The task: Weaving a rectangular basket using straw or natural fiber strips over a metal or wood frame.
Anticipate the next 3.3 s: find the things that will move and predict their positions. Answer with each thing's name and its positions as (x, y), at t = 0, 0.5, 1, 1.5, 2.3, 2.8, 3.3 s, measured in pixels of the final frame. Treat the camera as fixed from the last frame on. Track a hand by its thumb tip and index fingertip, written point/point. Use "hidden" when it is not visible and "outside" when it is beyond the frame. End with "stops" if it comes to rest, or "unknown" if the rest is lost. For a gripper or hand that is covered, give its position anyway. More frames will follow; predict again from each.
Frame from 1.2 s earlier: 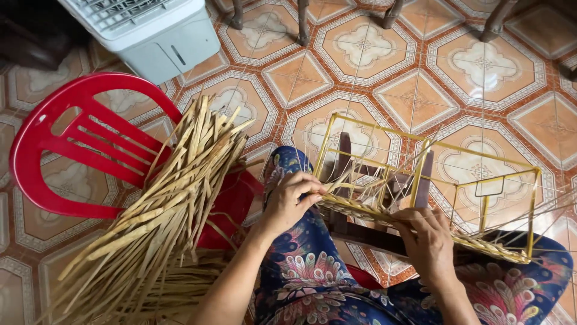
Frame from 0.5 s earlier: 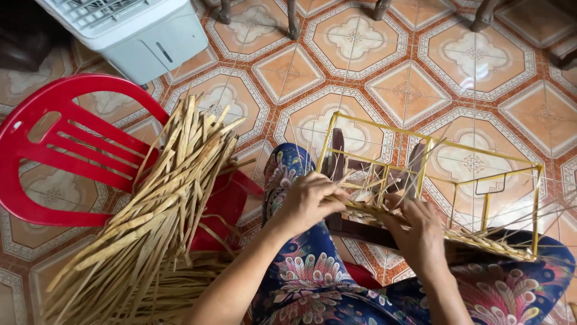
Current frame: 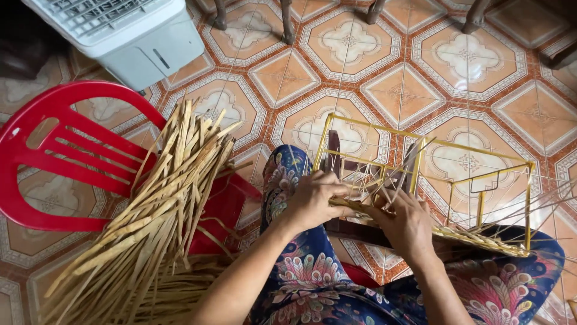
yellow wire basket frame, partly woven: (420, 190) (429, 191) (414, 175) (405, 166) (415, 176) (333, 154) (333, 154)
left hand: (350, 214)/(353, 195) (350, 205)/(348, 201) (211, 172)/(211, 167) (235, 243)/(239, 264) (247, 241)/(249, 242) unknown

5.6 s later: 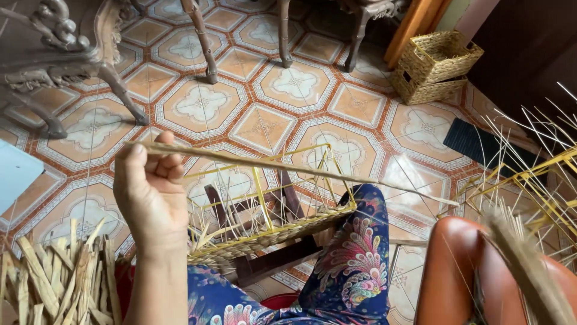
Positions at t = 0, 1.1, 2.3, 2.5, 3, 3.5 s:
yellow wire basket frame, partly woven: (263, 206) (272, 210) (274, 206) stops
single pale flat fiber strip: (293, 169) (332, 312) (229, 286) (227, 286) (213, 289) (222, 281)
left hand: (135, 147)/(142, 144) (173, 279)/(173, 266) (198, 275)/(185, 263) stops
right hand: (471, 319)/(461, 300) (324, 300)/(315, 300) (253, 297)/(252, 293) (249, 300)/(247, 294) (235, 299)/(229, 289) (244, 291)/(241, 286)

